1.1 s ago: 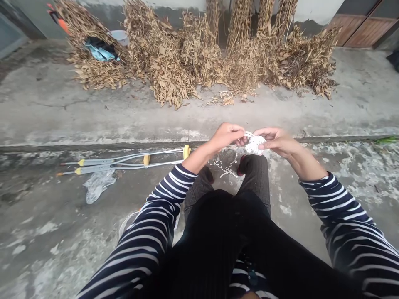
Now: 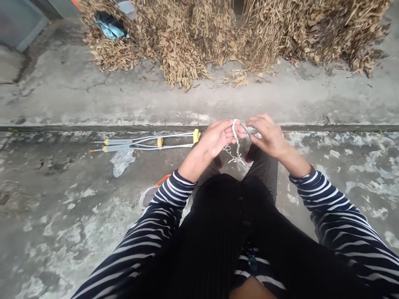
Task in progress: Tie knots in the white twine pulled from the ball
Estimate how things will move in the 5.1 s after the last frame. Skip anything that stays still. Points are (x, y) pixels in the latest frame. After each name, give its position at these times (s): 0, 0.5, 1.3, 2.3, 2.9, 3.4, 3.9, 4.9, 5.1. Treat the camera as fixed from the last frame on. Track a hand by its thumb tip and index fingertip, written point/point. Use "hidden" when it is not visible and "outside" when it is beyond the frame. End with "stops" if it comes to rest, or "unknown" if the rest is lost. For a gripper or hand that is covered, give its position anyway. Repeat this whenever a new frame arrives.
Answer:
white twine bundle: (251, 131) (245, 144) (243, 145) (256, 133) (253, 136) (270, 128) (269, 125) (258, 119) (263, 105)
left hand: (237, 121)/(240, 129) (217, 104)/(222, 98) (238, 144)/(243, 136) (243, 137)/(247, 141) (243, 138)/(244, 144) (240, 134)/(241, 138) (245, 146)/(245, 150) (241, 143)/(244, 144) (239, 143)/(242, 145)
right hand: (251, 134)/(245, 128) (243, 149)/(239, 139) (241, 148)/(242, 136) (254, 135)/(258, 126) (250, 140)/(251, 130) (266, 131)/(267, 121) (266, 127)/(266, 119) (253, 122)/(259, 114) (256, 112)/(261, 101)

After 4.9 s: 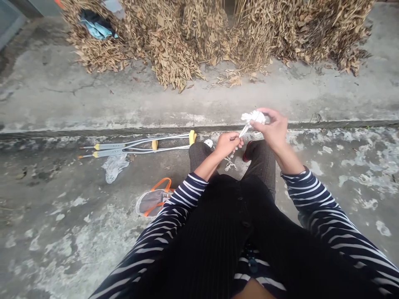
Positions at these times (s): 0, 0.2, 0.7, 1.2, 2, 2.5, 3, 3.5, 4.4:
white twine bundle: (254, 118) (259, 104) (250, 112) (238, 126) (261, 109) (252, 101) (244, 87) (242, 77) (234, 76)
left hand: (239, 142)/(242, 143) (237, 143)/(239, 144) (246, 120)/(249, 114) (238, 125)/(239, 124) (246, 140)/(247, 139) (251, 109)/(250, 107) (237, 108)/(238, 113) (237, 109)/(237, 101) (234, 109)/(237, 114)
right hand: (250, 121)/(256, 113) (253, 110)/(258, 100) (245, 117)/(251, 105) (235, 128)/(238, 118) (259, 111)/(262, 104) (247, 106)/(250, 94) (241, 90)/(241, 79) (241, 78)/(241, 65) (230, 79)/(228, 72)

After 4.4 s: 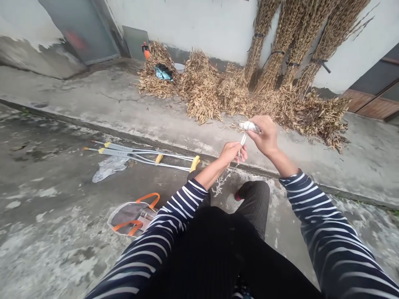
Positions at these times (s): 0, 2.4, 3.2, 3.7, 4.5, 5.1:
white twine bundle: (249, 127) (314, 147) (315, 128) (292, 135) (295, 121) (288, 133)
left hand: (244, 147)/(245, 151) (240, 124)/(244, 120) (245, 120)/(237, 129) (263, 136)/(265, 133) (272, 143)/(264, 148) (247, 81)/(256, 87)
right hand: (247, 128)/(247, 124) (307, 149)/(307, 138) (315, 128)/(310, 129) (286, 140)/(287, 133) (296, 125)/(288, 123) (282, 140)/(280, 132)

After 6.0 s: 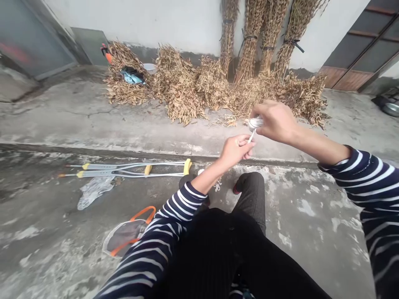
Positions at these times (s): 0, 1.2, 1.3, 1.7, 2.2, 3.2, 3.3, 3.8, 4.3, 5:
white twine bundle: (256, 123) (240, 148) (234, 157) (229, 166) (241, 166) (241, 169) (240, 168) (243, 156) (243, 149) (241, 150)
left hand: (253, 142)/(252, 142) (232, 145)/(233, 153) (220, 129)/(225, 134) (223, 111)/(227, 109) (209, 133)/(208, 133) unknown
right hand: (258, 127)/(252, 120) (238, 153)/(237, 146) (233, 161)/(233, 154) (228, 168)/(230, 161) (241, 168)/(241, 161) (240, 172)/(239, 164) (240, 171)/(238, 163) (242, 161)/(242, 153) (243, 154)/(240, 146) (241, 155)/(238, 147)

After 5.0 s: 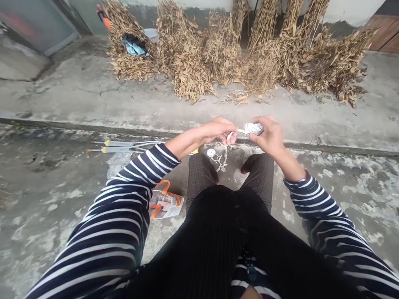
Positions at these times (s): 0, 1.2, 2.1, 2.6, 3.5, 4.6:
white twine bundle: (253, 129) (250, 133) (249, 128) (258, 108) (267, 65) (260, 107)
left hand: (241, 130)/(234, 138) (240, 134)/(246, 126) (240, 141)/(243, 145) (252, 131)/(248, 134) (252, 106)/(250, 114) (259, 102)/(248, 113)
right hand: (252, 135)/(249, 125) (252, 133)/(247, 127) (250, 130)/(247, 121) (254, 113)/(252, 99) (261, 72)/(272, 42) (260, 118)/(257, 97)

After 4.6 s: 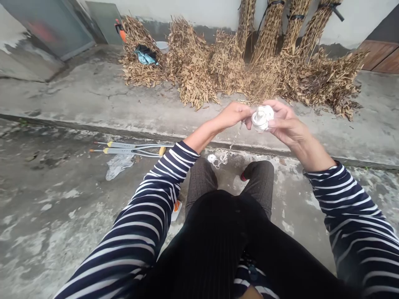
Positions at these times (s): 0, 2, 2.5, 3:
white twine bundle: (262, 117) (330, 75) (312, 62) (286, 42)
left hand: (261, 113)/(251, 122) (234, 145)/(231, 150) (234, 142)/(232, 145) (266, 93)/(270, 84)
right hand: (263, 127)/(260, 108) (326, 83)/(335, 67) unknown

